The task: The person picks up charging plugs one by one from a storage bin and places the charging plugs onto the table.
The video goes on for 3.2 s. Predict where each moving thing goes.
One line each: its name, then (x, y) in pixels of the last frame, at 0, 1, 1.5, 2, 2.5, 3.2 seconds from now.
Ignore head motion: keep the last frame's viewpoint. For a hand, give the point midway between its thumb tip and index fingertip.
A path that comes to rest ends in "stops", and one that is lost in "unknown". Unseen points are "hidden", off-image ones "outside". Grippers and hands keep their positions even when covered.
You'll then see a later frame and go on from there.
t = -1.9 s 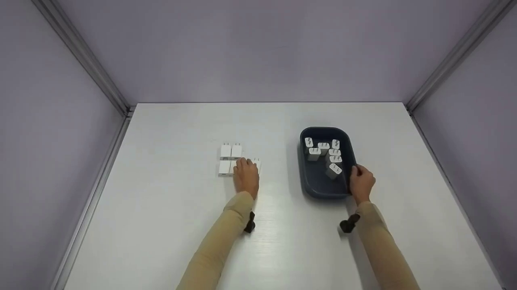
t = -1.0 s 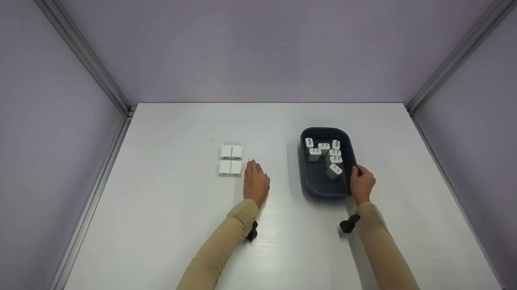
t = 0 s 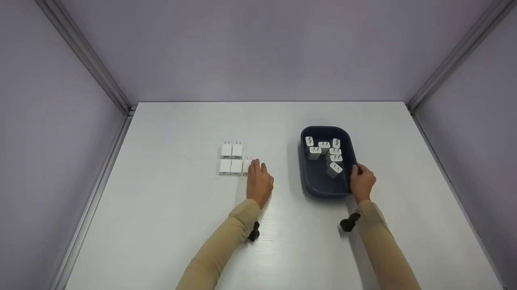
left hand: (267, 168) (297, 172) (305, 170) (309, 171) (311, 172) (305, 168)
right hand: (355, 163) (355, 164) (355, 163) (355, 163) (351, 149) (339, 141)

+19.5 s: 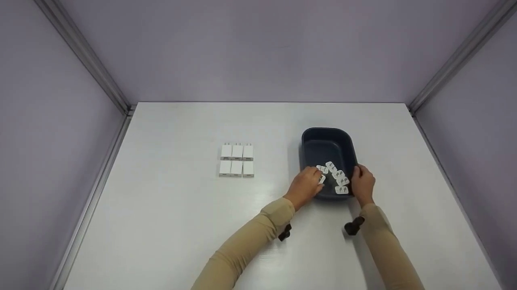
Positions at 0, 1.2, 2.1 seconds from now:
white charging plug: (322, 180) hidden (322, 168)
left hand: (321, 177) (320, 177) (319, 166)

